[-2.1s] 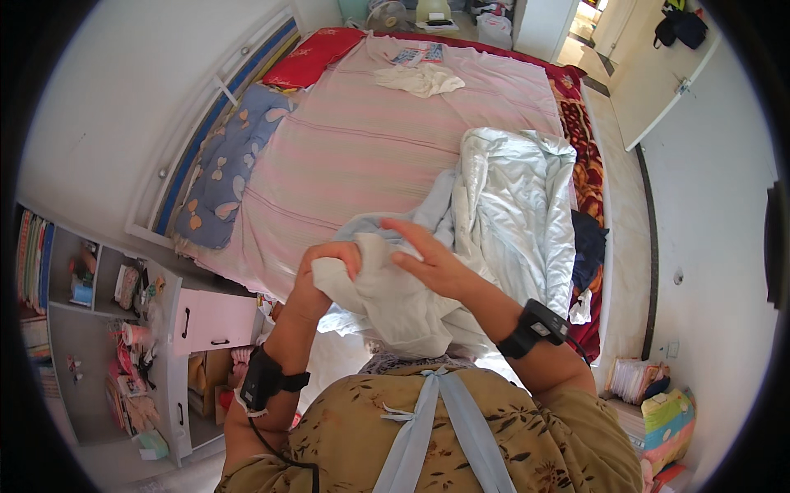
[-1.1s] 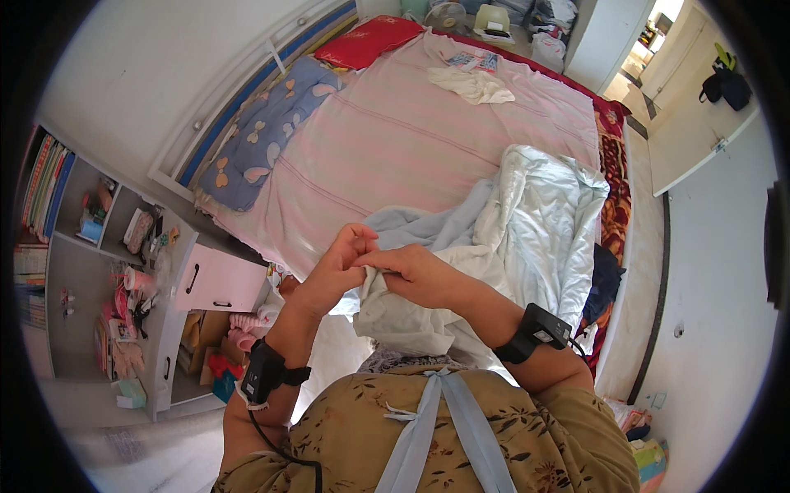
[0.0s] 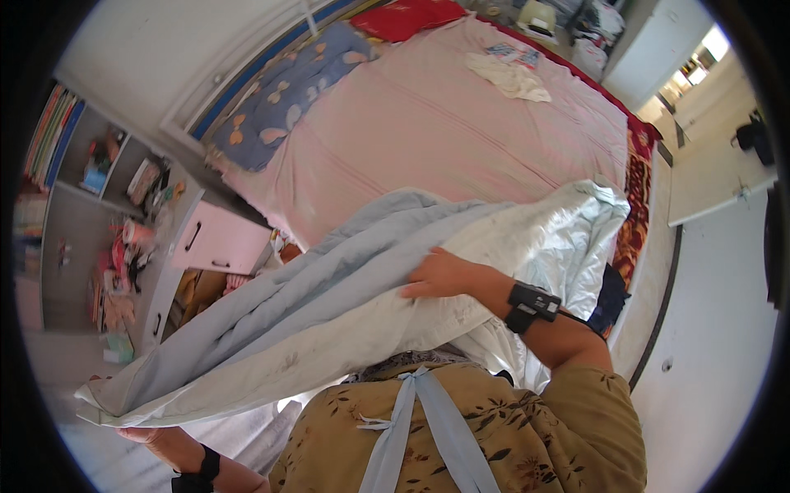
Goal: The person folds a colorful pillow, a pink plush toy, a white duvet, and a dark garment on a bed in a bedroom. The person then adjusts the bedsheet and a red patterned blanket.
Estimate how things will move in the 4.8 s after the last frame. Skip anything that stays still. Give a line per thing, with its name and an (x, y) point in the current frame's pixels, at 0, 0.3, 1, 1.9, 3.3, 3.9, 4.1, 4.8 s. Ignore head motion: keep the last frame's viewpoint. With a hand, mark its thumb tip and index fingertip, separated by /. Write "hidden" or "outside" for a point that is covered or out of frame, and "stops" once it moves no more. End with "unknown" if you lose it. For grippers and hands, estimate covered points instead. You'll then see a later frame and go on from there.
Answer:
white duvet with pale blue lining: (413, 290) (362, 304) (336, 296) (660, 65) (433, 219) (493, 223) (483, 201) (425, 212)
left hand: (129, 416)/(119, 388) (160, 463)/(147, 446) outside unknown
right hand: (410, 297)/(419, 287) (460, 264)/(460, 262) (319, 303)/(316, 311) unknown

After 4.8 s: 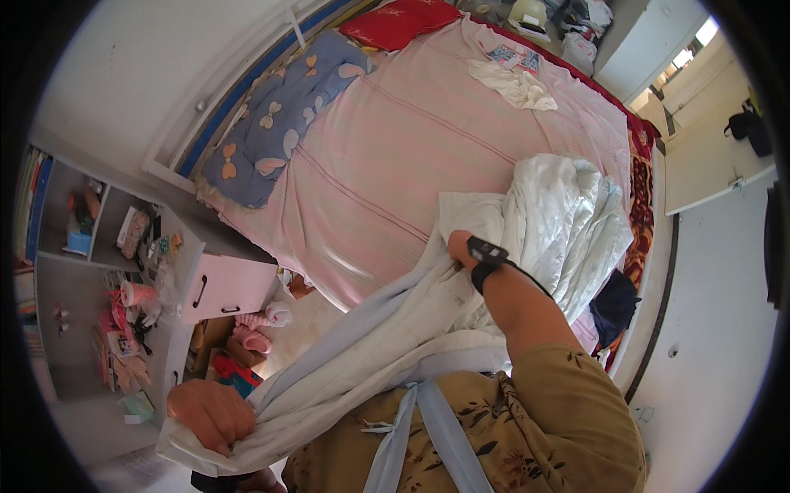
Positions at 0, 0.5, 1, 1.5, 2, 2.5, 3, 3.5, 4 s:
white duvet with pale blue lining: (481, 277) (315, 246) (431, 257) (506, 256) (519, 258) (488, 246) (492, 252) (664, 236) (543, 284)
left hand: (205, 457)/(222, 453) (138, 385)/(150, 384) (170, 327)/(176, 317) (50, 221)/(63, 208) (56, 237)/(63, 230) (73, 288)/(69, 284) (94, 305)/(80, 301) (129, 98)/(125, 85) (173, 126)/(169, 116)
right hand: (456, 247)/(459, 247) (269, 11)/(262, 6) (476, 339)/(481, 332) (499, 307)/(513, 308) (550, 306)/(562, 296) (536, 278)/(531, 267) (549, 285)/(550, 283) unknown

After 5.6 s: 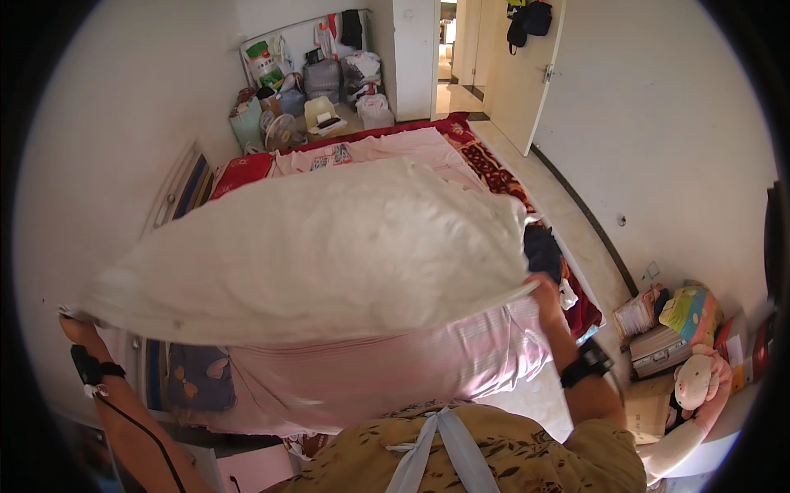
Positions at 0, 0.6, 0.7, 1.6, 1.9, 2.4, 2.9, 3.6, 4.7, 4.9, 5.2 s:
white duvet with pale blue lining: (346, 253) (353, 289) (359, 287) (405, 250) (405, 246) (468, 227) (432, 305) (463, 275) stops
left hand: (72, 305)/(69, 303) (364, 373)/(370, 377) (398, 370)/(412, 379) (353, 346)/(356, 342) (320, 357)/(324, 351) (389, 327)/(393, 329) (390, 423)/(386, 421) (521, 299)/(517, 291) (518, 304)/(520, 297) (519, 310)/(521, 301) (522, 314)/(524, 304)
right hand: (535, 286)/(527, 285) (408, 355)/(403, 350) (405, 351)/(401, 346) (463, 290)/(443, 297) (476, 260)/(467, 260) (625, 179)/(617, 177) (602, 339)/(601, 340) (506, 326)/(507, 317) (531, 296)/(537, 281) (538, 296)/(545, 273) (539, 292)/(536, 282)

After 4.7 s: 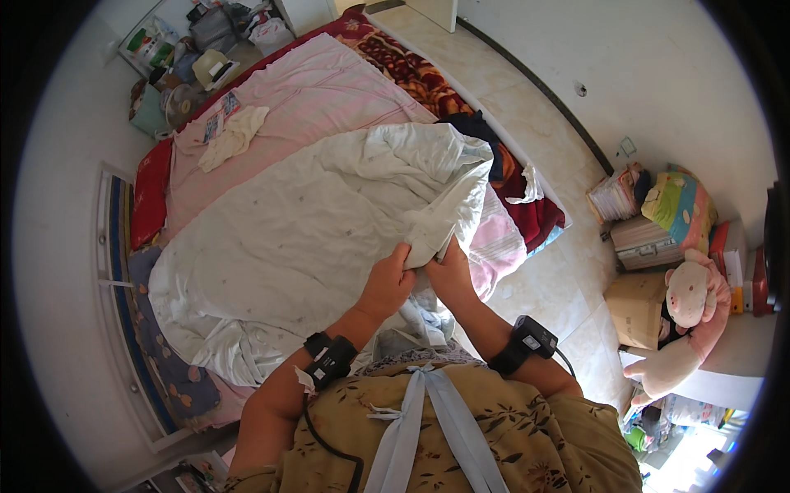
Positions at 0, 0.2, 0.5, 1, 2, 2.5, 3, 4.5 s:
white duvet with pale blue lining: (321, 240) (318, 247) (310, 253) (317, 256) (318, 301) (313, 300) (322, 265) (337, 308)
left hand: (407, 267)/(410, 255) (409, 276)/(411, 262) (412, 284)/(414, 269) (399, 300)/(399, 281) (370, 379)/(375, 373) (351, 329)/(355, 319) (340, 314)/(339, 303) (372, 422)/(369, 410)
right hand: (425, 252)/(435, 225) (430, 257)/(437, 219) (425, 257)/(419, 241) (433, 177)/(428, 166) outside unknown

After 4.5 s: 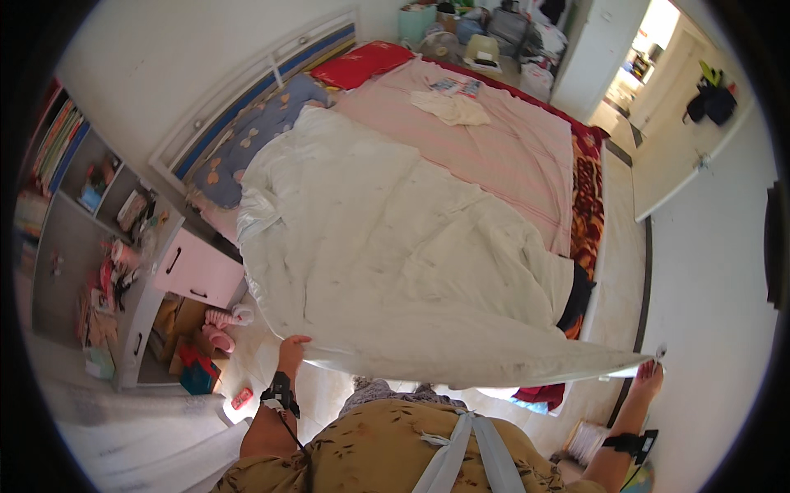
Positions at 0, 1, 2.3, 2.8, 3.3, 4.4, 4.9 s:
white duvet with pale blue lining: (395, 265) (311, 186) hidden (195, 282) (297, 150) (367, 223) (413, 131)
left hand: (299, 348)/(309, 341) (280, 326)/(277, 316) unknown
right hand: (661, 363)/(657, 361) (183, 60)/(183, 45) (431, 223)/(447, 224) (387, 279)/(381, 283) (572, 56)/(560, 47) (695, 160)/(681, 148) (646, 46)/(648, 53)

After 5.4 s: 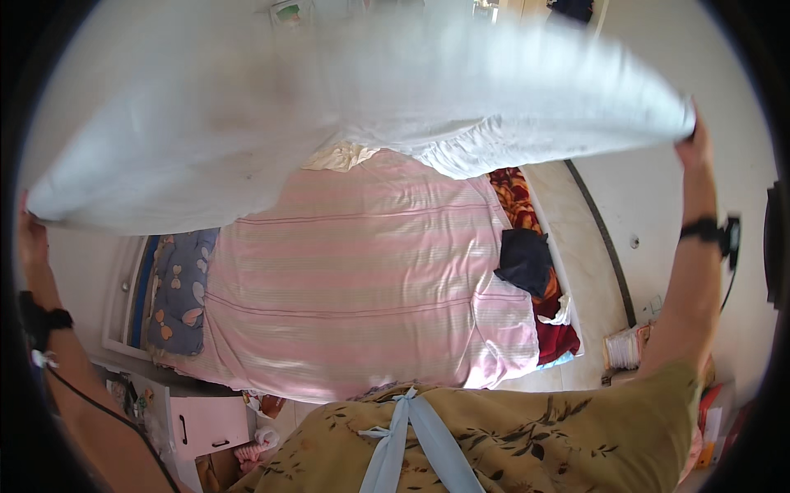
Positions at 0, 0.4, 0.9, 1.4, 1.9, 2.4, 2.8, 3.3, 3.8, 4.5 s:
white duvet with pale blue lining: (358, 105) (377, 294) (381, 306) (381, 317) (396, 334) (387, 308) (377, 280) (377, 280) (374, 283) (357, 272)
right hand: (693, 107)/(683, 100) (575, 355)/(572, 344) (519, 382)/(521, 384) (564, 374)/(570, 378) (566, 406)/(573, 406) (568, 273)/(568, 273) (522, 221)/(528, 219) (486, 308)/(478, 321) (495, 297)/(489, 297) (343, 285)/(344, 267)

